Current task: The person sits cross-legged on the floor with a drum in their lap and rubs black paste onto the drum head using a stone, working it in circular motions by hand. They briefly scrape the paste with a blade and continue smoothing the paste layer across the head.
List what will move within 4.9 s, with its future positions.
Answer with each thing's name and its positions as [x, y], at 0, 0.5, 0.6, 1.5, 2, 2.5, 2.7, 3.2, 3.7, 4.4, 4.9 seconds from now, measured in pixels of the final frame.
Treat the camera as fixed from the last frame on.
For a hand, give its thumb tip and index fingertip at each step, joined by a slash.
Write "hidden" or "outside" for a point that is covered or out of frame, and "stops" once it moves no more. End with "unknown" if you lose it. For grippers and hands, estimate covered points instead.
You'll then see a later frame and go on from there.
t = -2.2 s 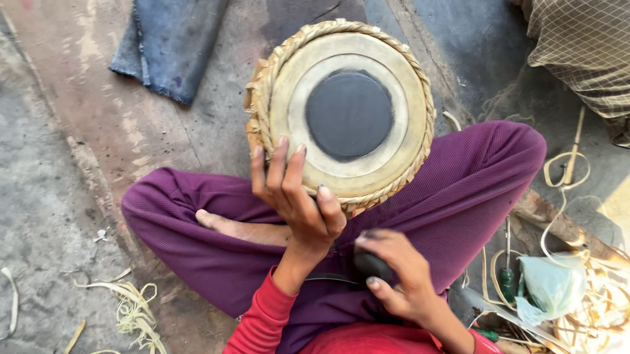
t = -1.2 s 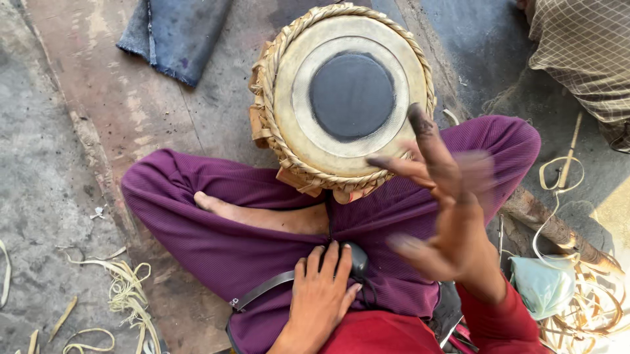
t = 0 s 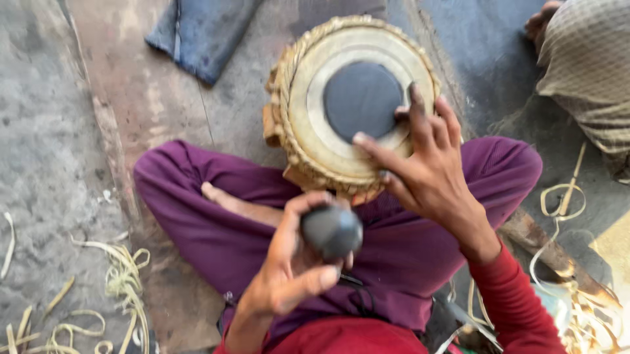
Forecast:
small tabla drum with woven rim: [355, 106] [355, 106] [355, 106] [355, 106] [355, 106] [355, 106] [342, 101] [299, 97] [292, 90] [304, 99] [300, 91]
smooth black stone: [332, 231] [294, 181] [282, 168] [282, 110] [314, 108] [303, 90] [328, 98] hidden hidden hidden hidden
left hand: [329, 274]/[326, 202] [300, 162]/[294, 142] [306, 147]/[285, 134] [288, 98]/[267, 94] [329, 98]/[294, 86] [324, 103]/[297, 67] [333, 91]/[318, 75] [287, 70]/[283, 71] [260, 32]/[261, 34] outside [362, 2]/[361, 3]
right hand: [386, 172]/[370, 133] [385, 190]/[357, 173] [390, 180]/[369, 146] [417, 183]/[439, 109] [391, 186]/[387, 140] [447, 121]/[459, 65] [436, 107]/[421, 58] [373, 71]/[362, 44] [380, 72]/[371, 45] [394, 76]/[385, 52] [400, 89]/[392, 61]

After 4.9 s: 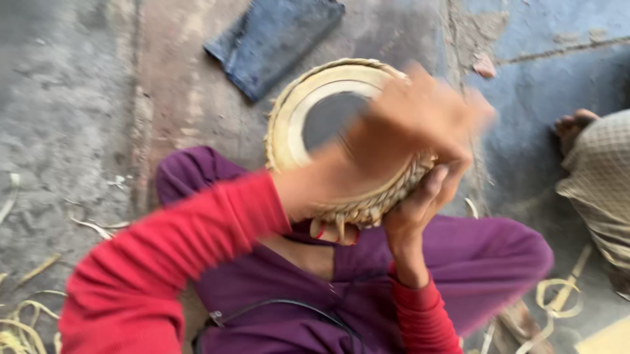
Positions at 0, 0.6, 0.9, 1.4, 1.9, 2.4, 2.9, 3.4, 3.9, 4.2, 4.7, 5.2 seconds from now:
small tabla drum with woven rim: [346, 143] [347, 148] [354, 156] [352, 149] [355, 154] [359, 161] [355, 153] [358, 154] [358, 155] [356, 155] [351, 144] [351, 150]
left hand: [427, 80]/[425, 81] [393, 68]/[391, 70] [381, 43]/[380, 45] [418, 113]/[417, 114] [426, 140]/[425, 140] [389, 67]/[389, 67] [331, 32]/[330, 34] [352, 55]/[351, 57] [425, 134]/[425, 136] [406, 102]/[406, 104] [415, 142]/[415, 143] [381, 125]/[381, 126]
right hand: [445, 168]/[439, 137] [426, 171]/[432, 150] [426, 174]/[433, 154] [434, 195]/[448, 172] [434, 206]/[444, 185] [424, 196]/[433, 178] [425, 187]/[438, 165] [429, 183]/[437, 164] [435, 208]/[443, 187] [430, 204]/[441, 183] [425, 197]/[436, 181] [415, 186]/[439, 171]

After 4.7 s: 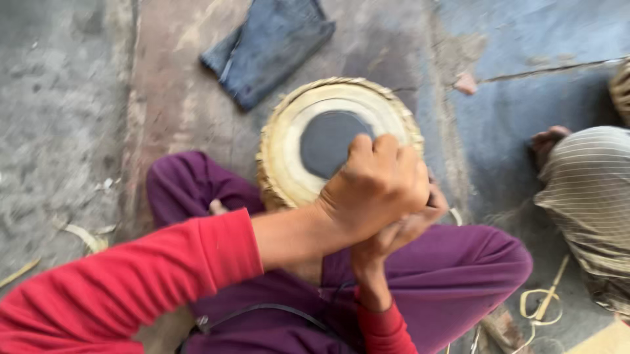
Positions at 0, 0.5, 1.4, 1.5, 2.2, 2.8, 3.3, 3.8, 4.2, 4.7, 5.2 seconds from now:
small tabla drum with woven rim: [339, 151] [338, 157] [333, 146] [334, 149] [329, 145] [327, 139] [329, 141] [333, 148] [361, 188] [363, 189] [367, 187]
left hand: [398, 151]/[398, 152] [367, 134]/[367, 136] [359, 110]/[359, 112] [324, 45]/[324, 44] [380, 84]/[380, 86] [381, 93]/[381, 94] [386, 76]/[386, 78] [324, 50]/[325, 50] [367, 114]/[362, 125] [408, 148]/[395, 144] [332, 129]/[324, 114]
right hand: [408, 203]/[418, 188] [398, 192]/[420, 179] [409, 174]/[427, 161] [407, 173]/[431, 165] [406, 180]/[415, 169] [406, 173]/[429, 169] [403, 171]/[421, 160] [397, 187]/[414, 181] [428, 233]/[439, 228] [448, 225]/[477, 220] [401, 204]/[449, 187]

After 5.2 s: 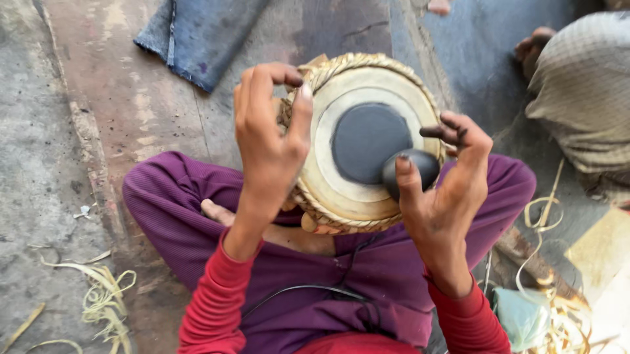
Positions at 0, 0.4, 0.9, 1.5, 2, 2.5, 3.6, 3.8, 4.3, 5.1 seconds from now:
small tabla drum with woven rim: [362, 144] [360, 142] [360, 142] [379, 112] [375, 114] [376, 112] [384, 109] [388, 109] [389, 109] [388, 97]
smooth black stone: [411, 173] [413, 196] [385, 171] [382, 89] [378, 87] [414, 30] [434, 59] [428, 80] [414, 127] [396, 106]
left hand: [308, 87]/[294, 71] [371, 176]/[367, 109] [323, 209]/[326, 192] [354, 146]/[323, 88] [348, 134]/[319, 76] [343, 134]/[316, 77] [355, 137]/[313, 86] [356, 144]/[329, 90] [366, 149]/[336, 99] [371, 138]/[344, 88]
right hand: [400, 152]/[449, 122] [385, 182]/[466, 166] [387, 155]/[384, 112] [400, 40]/[399, 9] [391, 16]/outside outside [408, 74]/[399, 50] [437, 59]/[428, 36] [433, 93]/[431, 73] [406, 80]/[412, 61]

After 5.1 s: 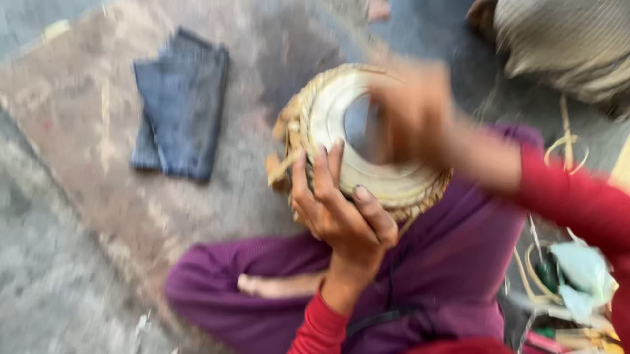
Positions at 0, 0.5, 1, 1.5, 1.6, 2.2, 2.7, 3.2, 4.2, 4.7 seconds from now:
small tabla drum with woven rim: [362, 145] [358, 141] [357, 157] [361, 190] [363, 191] [365, 184] [315, 183] [309, 183] [310, 185] [308, 176]
smooth black stone: [375, 133] [337, 106] [332, 158] [456, 159] [434, 174] hidden hidden hidden hidden hidden
left hand: [363, 182]/[320, 148] [363, 186]/[278, 161] [390, 234]/[289, 204] [369, 244]/[309, 220] [379, 242]/[319, 226] [341, 140]/[341, 144] [303, 119]/[303, 124] unknown
right hand: [374, 107]/[372, 88] [321, 110]/[329, 72] [322, 125]/[326, 113] [526, 84]/[466, 85] [483, 110]/[439, 107] [455, 185]/[447, 131] [398, 176]/[388, 136] [374, 166]/[370, 133] [391, 175]/[401, 135] [396, 168]/[398, 137]

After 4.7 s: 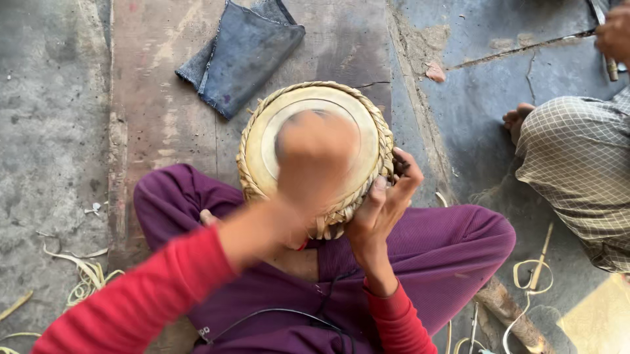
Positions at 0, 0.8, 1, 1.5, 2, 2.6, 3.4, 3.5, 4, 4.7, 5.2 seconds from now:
small tabla drum with woven rim: [315, 158] [354, 172] [373, 96] outside outside outside outside outside outside outside hidden
smooth black stone: hidden hidden hidden hidden hidden [323, 134] hidden hidden hidden [334, 138] [239, 244]
large wide drum with red pegs: hidden hidden hidden hidden hidden outside [528, 5] [526, 9] [487, 73] [463, 133] [355, 171]
left hand: [314, 109]/[312, 115] [333, 238]/[268, 186] [336, 163]/[281, 109] [353, 17]/outside [347, 83]/[328, 57] [326, 125]/[322, 125] [370, 13]/outside [372, 3]/outside outside [363, 145]/[361, 121] [285, 253]/[255, 225]
right hand: [388, 193]/[403, 171] [436, 189]/[414, 178] [434, 135]/[423, 128] outside outside outside [484, 42]/[561, 59] [477, 58]/[550, 73] [422, 145]/[495, 154] [404, 227]/[475, 239] [369, 289]/[443, 270]

